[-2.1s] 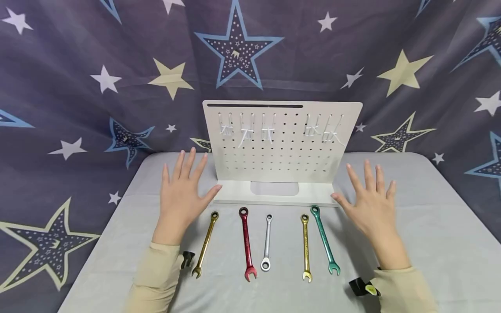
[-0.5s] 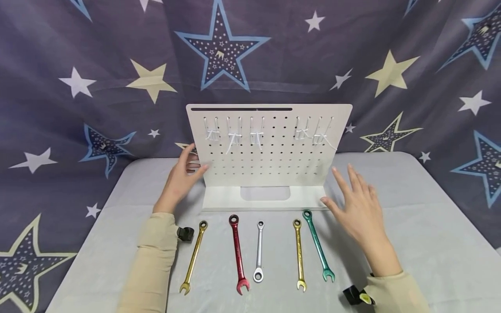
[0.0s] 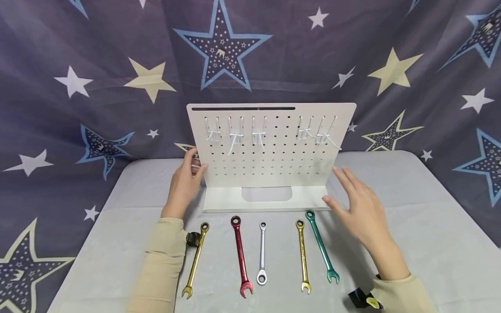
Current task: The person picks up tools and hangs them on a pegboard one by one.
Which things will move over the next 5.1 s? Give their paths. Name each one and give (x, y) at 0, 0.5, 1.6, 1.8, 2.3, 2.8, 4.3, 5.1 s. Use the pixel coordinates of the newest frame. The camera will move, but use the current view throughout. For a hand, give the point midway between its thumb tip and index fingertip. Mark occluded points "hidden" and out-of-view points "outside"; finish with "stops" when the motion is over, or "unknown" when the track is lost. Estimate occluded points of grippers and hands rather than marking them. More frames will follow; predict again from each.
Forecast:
green combination wrench: (322, 246) (322, 246) (322, 246) (322, 246) (327, 246) (330, 245) (339, 208) (349, 184)
right hand: (323, 182) (322, 186) (311, 233) (310, 238) (316, 240) (320, 242) (331, 209) (339, 187)

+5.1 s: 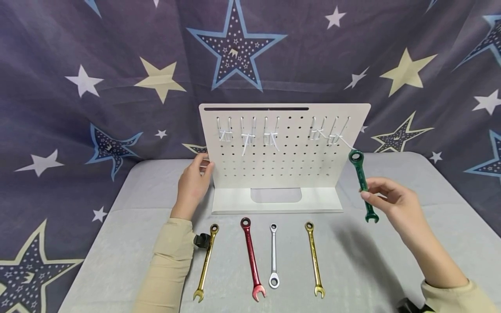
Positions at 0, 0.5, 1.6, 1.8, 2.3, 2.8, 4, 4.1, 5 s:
green combination wrench: (364, 186) (363, 182) (350, 169) (348, 168) (343, 167) (339, 163) (330, 158) stops
right hand: (353, 189) (352, 183) (341, 170) (339, 169) (335, 168) (330, 164) (326, 179) (325, 186) (316, 222)

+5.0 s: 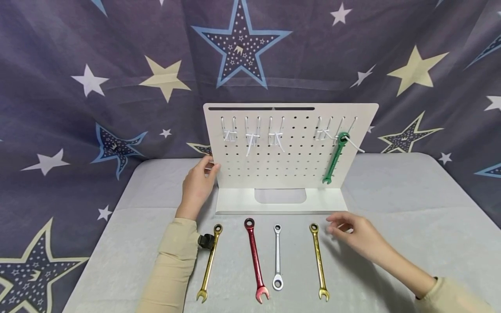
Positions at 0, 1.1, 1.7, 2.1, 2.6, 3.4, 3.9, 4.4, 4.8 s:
gold combination wrench: (319, 262) (319, 261) (330, 258) (330, 256) (326, 242) (334, 205) (336, 192) (339, 180) (340, 171)
right hand: (321, 224) (310, 248) (317, 251) (319, 252) (316, 242) (325, 204) (326, 188) (329, 176) (331, 167)

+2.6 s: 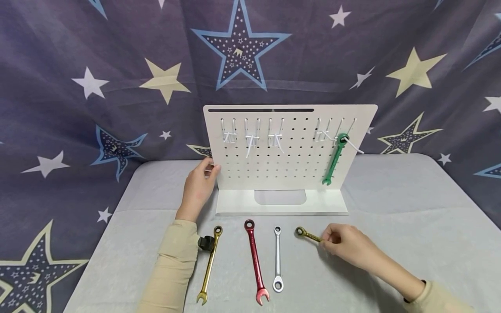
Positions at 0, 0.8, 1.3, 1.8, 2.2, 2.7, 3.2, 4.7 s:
gold combination wrench: (326, 243) (334, 206) (336, 193) (339, 181) (340, 172) (337, 169) (332, 164) (317, 155)
right hand: (316, 244) (325, 205) (326, 189) (329, 177) (331, 169) (329, 164) (324, 161) (322, 166)

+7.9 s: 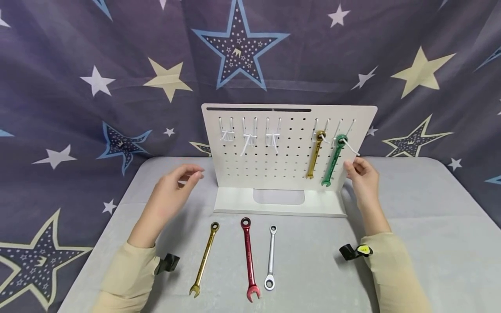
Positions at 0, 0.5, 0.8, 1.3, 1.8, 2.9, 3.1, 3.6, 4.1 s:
gold combination wrench: (205, 259) (205, 259) (205, 259) (205, 259) (201, 255) (201, 242) (206, 237) (219, 219) (245, 206)
left hand: (198, 170) (202, 209) (205, 227) (207, 242) (204, 242) (207, 232) (213, 227) (227, 211) (249, 199)

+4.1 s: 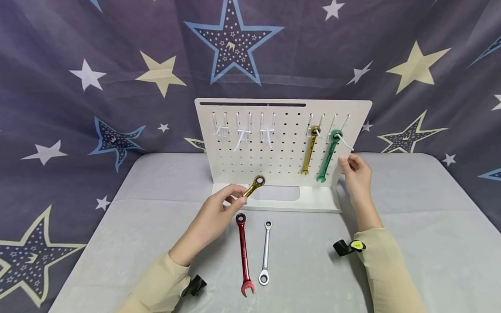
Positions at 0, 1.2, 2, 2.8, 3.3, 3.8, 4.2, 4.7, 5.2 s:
gold combination wrench: (239, 203) (262, 172) (264, 161) (265, 157) (265, 156) (267, 152) stops
left hand: (243, 196) (262, 163) (261, 153) (263, 149) (262, 151) (258, 162) (253, 175) (240, 202) (236, 223)

